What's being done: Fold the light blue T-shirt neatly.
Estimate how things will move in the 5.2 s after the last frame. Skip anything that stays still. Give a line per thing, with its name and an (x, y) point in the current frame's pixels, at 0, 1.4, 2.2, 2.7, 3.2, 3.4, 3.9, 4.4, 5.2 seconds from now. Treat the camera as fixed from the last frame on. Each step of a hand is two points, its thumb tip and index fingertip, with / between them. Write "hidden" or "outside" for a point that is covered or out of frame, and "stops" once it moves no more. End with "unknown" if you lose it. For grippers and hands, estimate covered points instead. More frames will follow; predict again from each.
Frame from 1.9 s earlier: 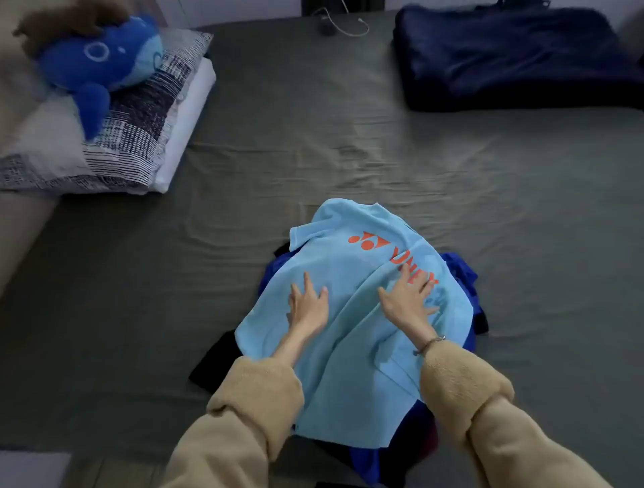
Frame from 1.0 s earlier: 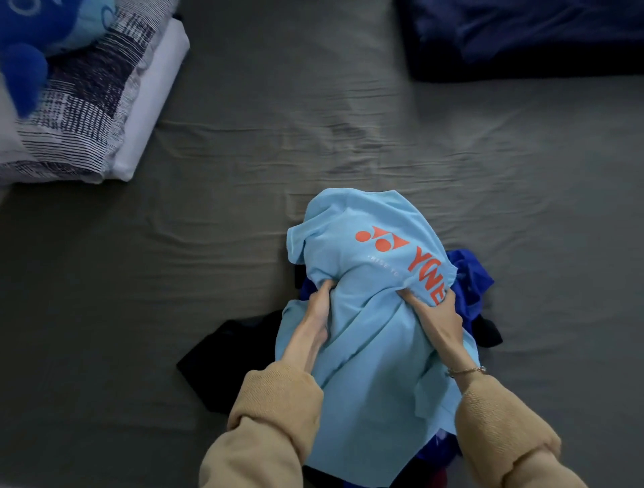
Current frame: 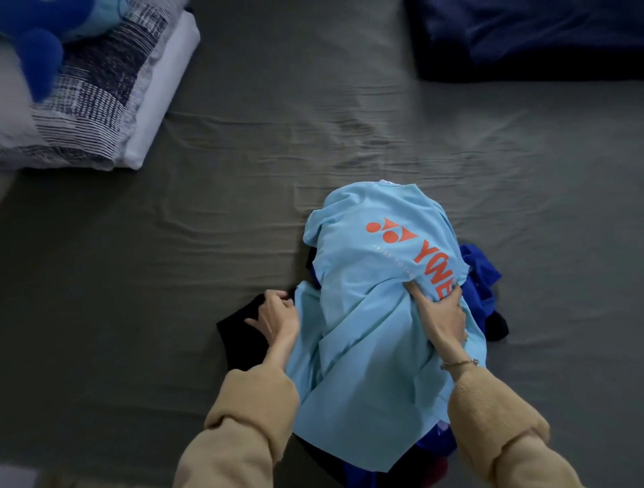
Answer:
light blue T-shirt: (380, 314) (423, 295) outside outside outside outside (574, 259) (409, 266) (426, 272)
pile of blue and black clothes: (479, 287) (448, 438) outside outside outside stops
left hand: (291, 304)/(284, 302) (426, 253)/(380, 248) outside outside outside outside (496, 143)/(508, 177) (289, 267)/(296, 265) (422, 306)/(412, 295)
right hand: (407, 274)/(449, 279) (460, 264)/(449, 261) outside outside outside outside (549, 176)/(527, 173) (416, 306)/(403, 286) (482, 295)/(485, 297)

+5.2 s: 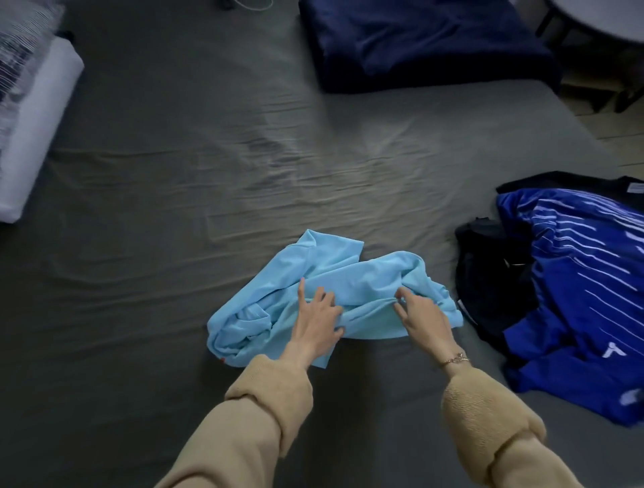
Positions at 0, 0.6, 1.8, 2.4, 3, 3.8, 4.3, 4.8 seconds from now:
light blue T-shirt: (342, 287) (307, 257) (199, 234) (205, 183) (166, 159) (181, 102) (205, 89) (278, 264)
left hand: (344, 321)/(336, 311) (184, 224)/(195, 222) (131, 119)/(149, 128) (74, 59)/(89, 64) outside outside/(5, 15) (81, 86)/(80, 67) (187, 363)/(194, 354)
right hand: (396, 300)/(400, 301) (421, 205)/(412, 199) (208, 222)/(224, 208) (253, 152)/(254, 164) (319, 162)/(310, 153) outside (364, 47)/(370, 40) (390, 316)/(389, 310)

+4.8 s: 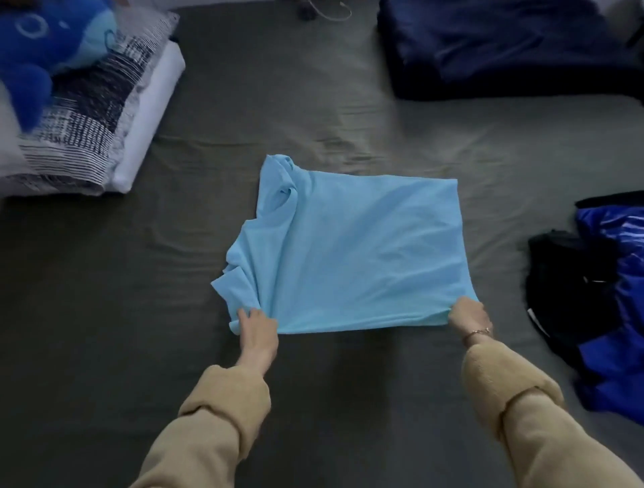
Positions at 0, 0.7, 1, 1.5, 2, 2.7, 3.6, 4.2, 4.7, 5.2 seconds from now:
light blue T-shirt: (352, 254) (365, 287) (367, 296) (372, 292) (380, 272) (387, 276) (378, 293) (380, 294) (371, 290) (358, 295)
left hand: (265, 331)/(268, 325) (277, 381)/(281, 373) (283, 392)/(285, 380) (334, 289)/(334, 288) (343, 208)/(346, 194) (364, 209)/(364, 204) (493, 403)/(475, 374) (492, 384)/(482, 383) (312, 312)/(313, 314) (241, 289)/(230, 285)
right hand: (458, 315)/(455, 311) (482, 364)/(472, 357) (484, 375)/(475, 369) (465, 290)/(458, 289) (458, 204)/(470, 194) (468, 210)/(465, 198) (485, 326)/(498, 330) (494, 333)/(502, 321) (381, 327)/(375, 323) (266, 339)/(275, 323)

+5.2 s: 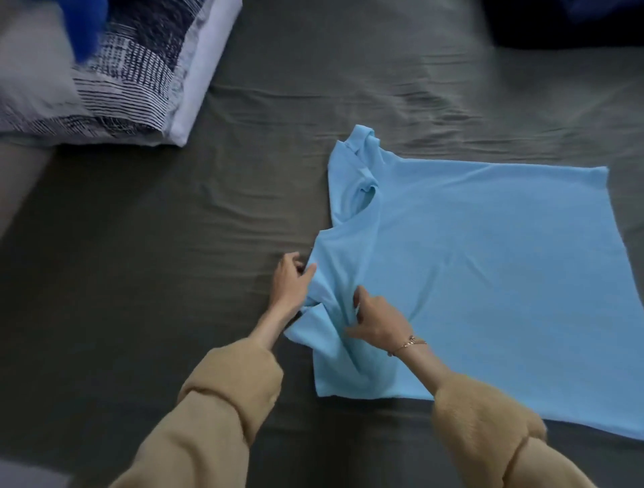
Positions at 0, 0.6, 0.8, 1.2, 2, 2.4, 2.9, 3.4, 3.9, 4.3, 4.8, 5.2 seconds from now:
light blue T-shirt: (463, 282) (439, 269) (438, 270) (434, 271) (446, 276) (445, 276) (444, 278) (432, 272) (433, 268) (426, 270) (419, 272) (415, 272)
left hand: (315, 264)/(300, 258) (263, 263)/(263, 269) (276, 277)/(276, 283) (261, 298)/(263, 302) (290, 388)/(293, 389) (290, 407)/(299, 404) (292, 394)/(297, 385) (402, 378)/(392, 363) (424, 391)/(423, 372) (533, 410)/(541, 386) (602, 422)/(601, 407) (642, 437)/(635, 425)
right hand: (346, 325)/(356, 306) (286, 338)/(286, 311) (289, 353)/(293, 343) (304, 383)/(291, 379) (352, 380)/(357, 379) (362, 406)/(378, 400) (387, 394)/(400, 393) (438, 387)/(433, 365) (493, 394)/(481, 366) (629, 409)/(642, 396) outside outside

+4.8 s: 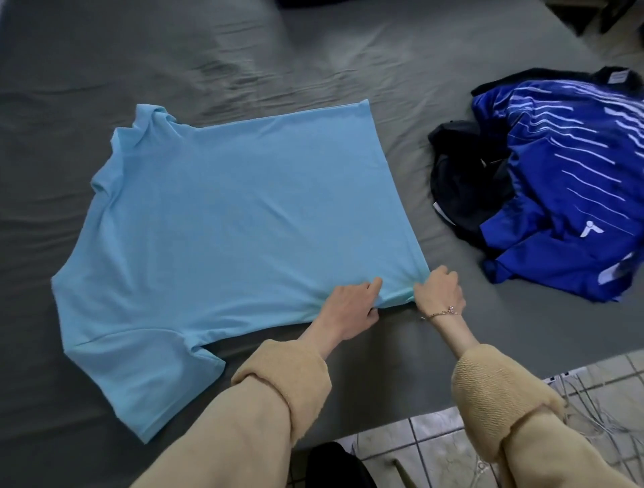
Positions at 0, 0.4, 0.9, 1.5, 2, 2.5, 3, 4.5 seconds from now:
light blue T-shirt: (241, 229) (237, 230) (258, 234) (258, 234) (258, 234) (242, 224) (223, 210) (222, 211)
left hand: (374, 300)/(373, 289) (399, 300)/(396, 294) (318, 239)/(324, 233) (285, 135)/(274, 121) (248, 138)/(241, 118) (134, 139)/(113, 122) (121, 123)/(118, 139) (150, 108)/(143, 114)
right hand: (424, 286)/(439, 276) (428, 292)/(446, 278) (377, 234)/(381, 225) (332, 129)/(341, 107) (287, 127)/(291, 107) (171, 130)/(185, 127) (154, 113)/(160, 100) (175, 112)/(197, 116)

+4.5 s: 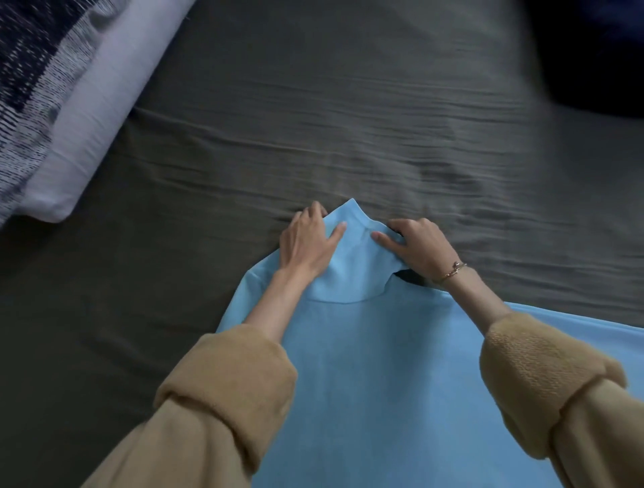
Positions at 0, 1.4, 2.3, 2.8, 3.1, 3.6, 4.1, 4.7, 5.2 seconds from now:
light blue T-shirt: (392, 423) (377, 430) (376, 425) (375, 423) (377, 430) (423, 430) (423, 430) (405, 417) (384, 373)
left hand: (340, 218)/(323, 216) (202, 303)/(217, 289) (219, 337)/(202, 345) (200, 323)/(200, 349) (184, 334)/(186, 343) (178, 458)/(164, 404) outside outside outside
right hand: (372, 232)/(398, 247) (263, 318)/(249, 287) (249, 304)/(230, 275) (237, 314)/(235, 274) (213, 355)/(229, 296) outside/(207, 417) outside outside outside

